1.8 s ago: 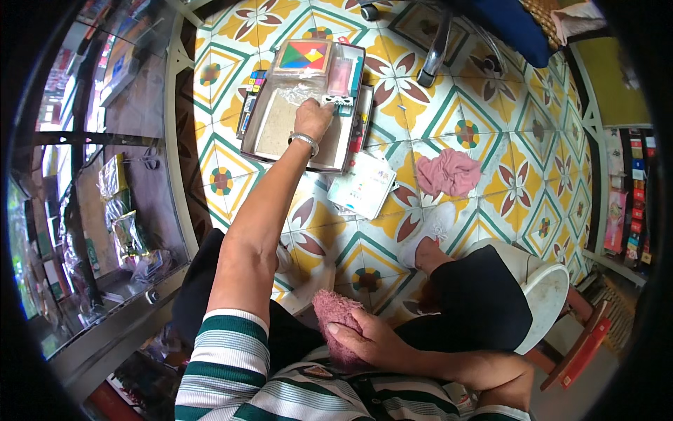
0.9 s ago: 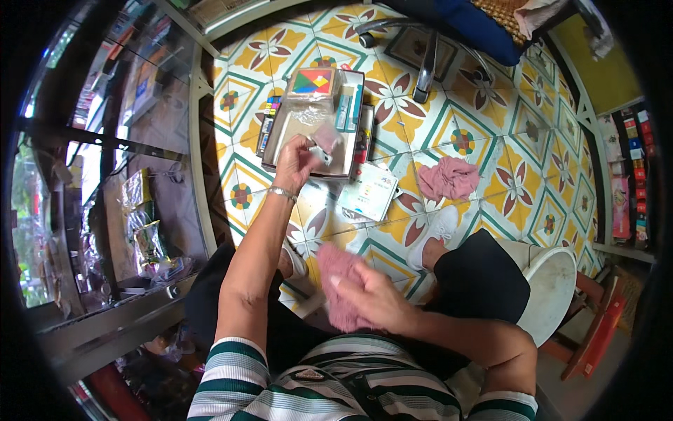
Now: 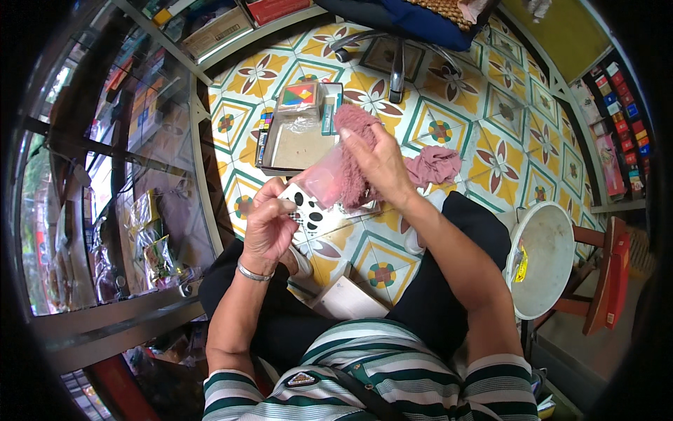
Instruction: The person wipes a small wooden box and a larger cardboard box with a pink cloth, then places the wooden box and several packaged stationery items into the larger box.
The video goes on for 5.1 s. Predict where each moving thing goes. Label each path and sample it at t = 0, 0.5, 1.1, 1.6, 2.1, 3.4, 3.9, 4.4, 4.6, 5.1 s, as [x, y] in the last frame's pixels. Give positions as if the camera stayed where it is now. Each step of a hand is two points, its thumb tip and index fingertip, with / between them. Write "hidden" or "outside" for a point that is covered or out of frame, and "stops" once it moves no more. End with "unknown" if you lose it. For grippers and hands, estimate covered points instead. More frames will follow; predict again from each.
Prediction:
fluffy pink cloth: [355, 147] [364, 135] [347, 140] [339, 161] [329, 253] [353, 262] [351, 260] [360, 190] [410, 126] [395, 135]
pink stationery packet with panda header: [321, 192] [327, 176] [317, 177] [324, 213] [343, 164] [356, 192] stops
slim teal box with orange sticker: [338, 104] [338, 104] [338, 104] [338, 104] [338, 104] [338, 104] [337, 105] [333, 113] [341, 112] [361, 158]
left hand: [289, 201]/[279, 197] [320, 193]/[305, 157] [287, 170]/[319, 159] [320, 175]/[332, 162] [342, 172]/[341, 166] [338, 124]/[333, 116] [334, 121]/[332, 112] [330, 135]/[332, 128] [337, 145]/[336, 129] [357, 200]/[352, 168]
right hand: [345, 132]/[350, 126] [353, 128]/[362, 120] [340, 152]/[335, 146] [326, 177]/[336, 182] [332, 270]/[338, 269] [363, 287]/[363, 274] [362, 284]/[357, 268] [358, 204]/[364, 197] [410, 115]/[403, 110] [415, 115]/[395, 100]

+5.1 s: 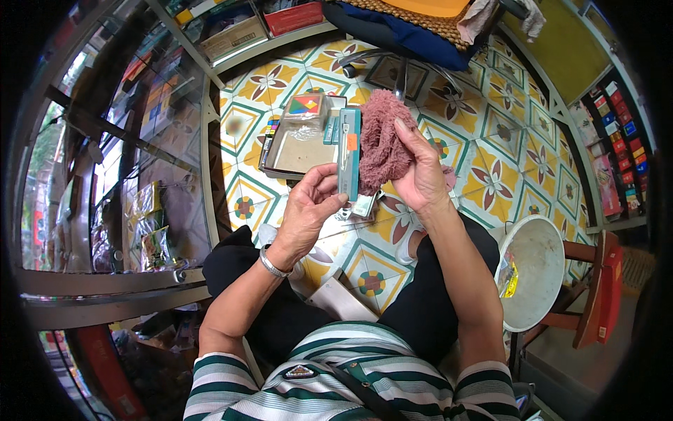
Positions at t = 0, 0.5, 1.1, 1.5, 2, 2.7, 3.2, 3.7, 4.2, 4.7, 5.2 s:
fluffy pink cloth: [383, 139] [364, 142] [343, 163] [342, 194] [353, 186] [346, 142] [350, 183] [350, 175] [350, 178] [423, 142] [413, 143]
slim teal box with orange sticker: [349, 154] [345, 160] [324, 171] [299, 164] [313, 159] [313, 167] [320, 162] [317, 170] [330, 166] [363, 187] [368, 195]
left hand: [346, 195]/[344, 168] [352, 201]/[343, 170] [311, 165]/[317, 160] [287, 148]/[290, 147] [327, 170]/[314, 146] [330, 182]/[322, 163] [335, 179]/[325, 163] [331, 175]/[321, 178] [334, 175]/[332, 183] [357, 197]/[353, 189] [367, 204]/[367, 188]
right hand: [400, 121]/[384, 108] [341, 147]/[360, 125] [320, 179]/[338, 153] [317, 196]/[334, 172] [343, 162]/[351, 152] [335, 142]/[335, 137] [350, 153]/[343, 154] [346, 152]/[346, 153] [343, 160]/[349, 162] [434, 112]/[421, 113] [420, 127]/[411, 127]

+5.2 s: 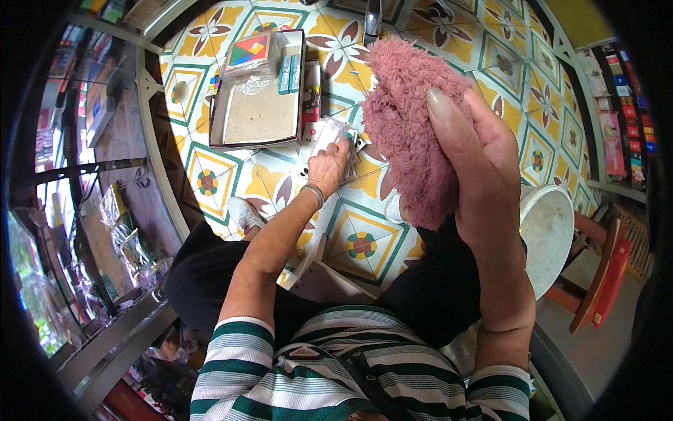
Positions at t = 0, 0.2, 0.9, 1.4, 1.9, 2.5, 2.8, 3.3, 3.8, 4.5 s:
fluffy pink cloth: [412, 128] [415, 131] [394, 140] [364, 144] [363, 142] [359, 145] [361, 116] [323, 135] [273, 147] [286, 197]
slim teal and white box: [285, 74] [285, 74] [285, 74] [284, 71] [279, 94] [279, 100] [291, 77] [289, 195] [259, 111] [271, 206]
left hand: [344, 160]/[343, 141] [345, 154]/[346, 137] [278, 89]/[273, 91] [285, 85]/[280, 85] [274, 114]/[272, 108] [277, 113]/[276, 117] [282, 99]/[284, 84] [297, 210]/[298, 169] [281, 200]/[266, 173] [214, 158]/[231, 144]
right hand: [429, 105]/[405, 92] [431, 106]/[407, 87] [421, 119]/[397, 101] [379, 126]/[367, 113] [386, 102]/[374, 125] [369, 115]/[362, 134] [360, 91]/[353, 107] [315, 91]/[320, 91] [285, 113]/[272, 95] [265, 154]/[250, 145]

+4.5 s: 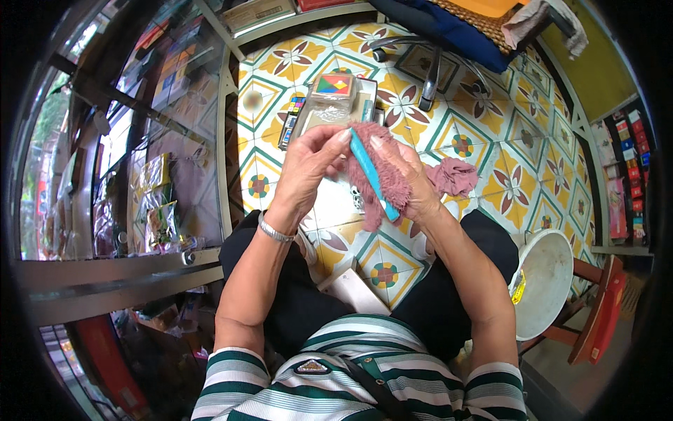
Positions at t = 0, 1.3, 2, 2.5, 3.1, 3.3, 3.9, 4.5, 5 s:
fluffy pink cloth: [381, 174] [454, 134] [470, 147] [453, 154] [434, 162] [433, 163] [446, 148] [436, 128] [421, 144]
slim teal and white box: [372, 175] [390, 109] [380, 171] [382, 170] [375, 177] stops
slim teal and white box: [367, 112] [367, 112] [367, 112] [367, 112] [367, 112] [365, 107] [369, 114] [440, 177] [401, 149]
left hand: [345, 132]/[349, 132] [388, 105]/[397, 108] [376, 178]/[371, 172] [387, 175]/[390, 166] [367, 127]/[358, 128] [364, 125]/[358, 126] [358, 132]/[362, 128] [422, 191]/[416, 153] [377, 185]/[370, 151]
right hand: [383, 138]/[362, 137] [481, 106]/[460, 96] [480, 140]/[482, 112] [468, 141]/[460, 124] [453, 132]/[429, 142] [445, 139]/[426, 142] [457, 131]/[454, 113] [430, 117]/[436, 113] [442, 112]/[426, 105]

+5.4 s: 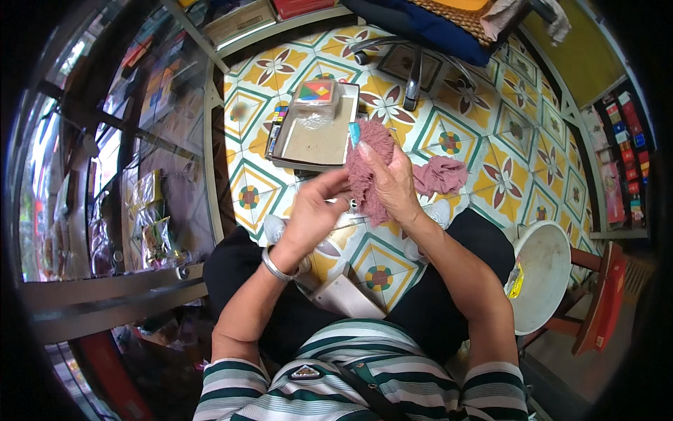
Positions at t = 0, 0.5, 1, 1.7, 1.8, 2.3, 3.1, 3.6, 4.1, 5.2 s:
fluffy pink cloth: [371, 166] [354, 181] [364, 183] [446, 155] [459, 150] [461, 148] [439, 153] [413, 149] [394, 142] [384, 160]
slim teal and white box: [355, 153] [333, 178] [335, 169] [366, 104] [376, 133] [372, 175] [367, 188] stops
wooden tangram puzzle box in plastic wrap: [316, 92] [316, 92] [316, 92] [316, 92] [316, 92] [316, 92] [316, 92] [316, 92] [315, 92] [311, 113]
left hand: [353, 196]/[358, 175] [326, 156]/[335, 167] [317, 137]/[326, 148] [362, 92]/[364, 89] [378, 133]/[372, 123] [368, 180]/[365, 172] [369, 143]/[363, 135] [297, 110]/[299, 120] [304, 108]/[304, 108] [296, 141]/[294, 146]
right hand: [362, 147]/[363, 138] [337, 180]/[354, 156] [355, 194]/[354, 158] [436, 145]/[440, 123] [448, 141]/[453, 122] [455, 142]/[455, 124] [442, 145]/[444, 128] [411, 145]/[416, 132] [388, 136]/[393, 133] [377, 169]/[380, 145]

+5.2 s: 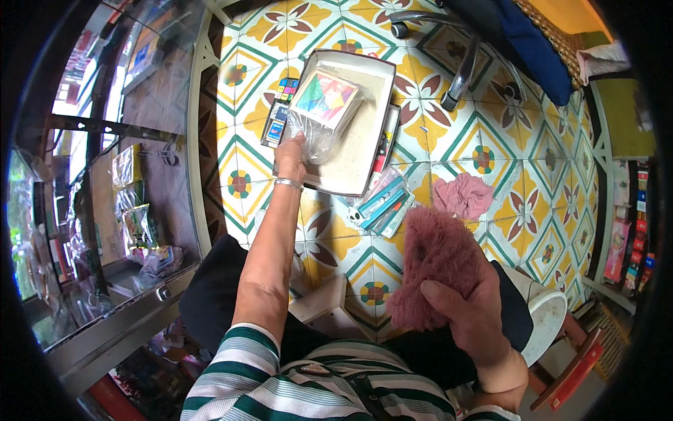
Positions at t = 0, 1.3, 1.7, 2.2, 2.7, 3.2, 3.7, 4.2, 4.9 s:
fluffy pink cloth: [433, 265] [435, 264] [511, 254] [276, 376] [301, 359] [302, 354] [319, 333] [326, 321] [323, 321]
wooden tangram puzzle box in plastic wrap: [324, 99] [337, 93] [391, 136] outside [251, 408] [248, 419] [252, 409] [254, 405] [250, 409]
left hand: [300, 129]/[298, 134] [296, 103]/[293, 100] [277, 128]/[265, 111] [199, 390]/[185, 375] [204, 325]/[189, 305] [202, 372]/[205, 324] [187, 357]/[219, 327] [187, 363]/[218, 326] [183, 369]/[219, 321]
right hand: [422, 288]/[431, 227] [422, 286]/[432, 226] [495, 272]/[506, 209] [255, 395]/[261, 338] [290, 372]/[297, 326] [312, 367]/[295, 325] [327, 349]/[313, 298] [333, 336]/[334, 296] [328, 332]/[331, 291]

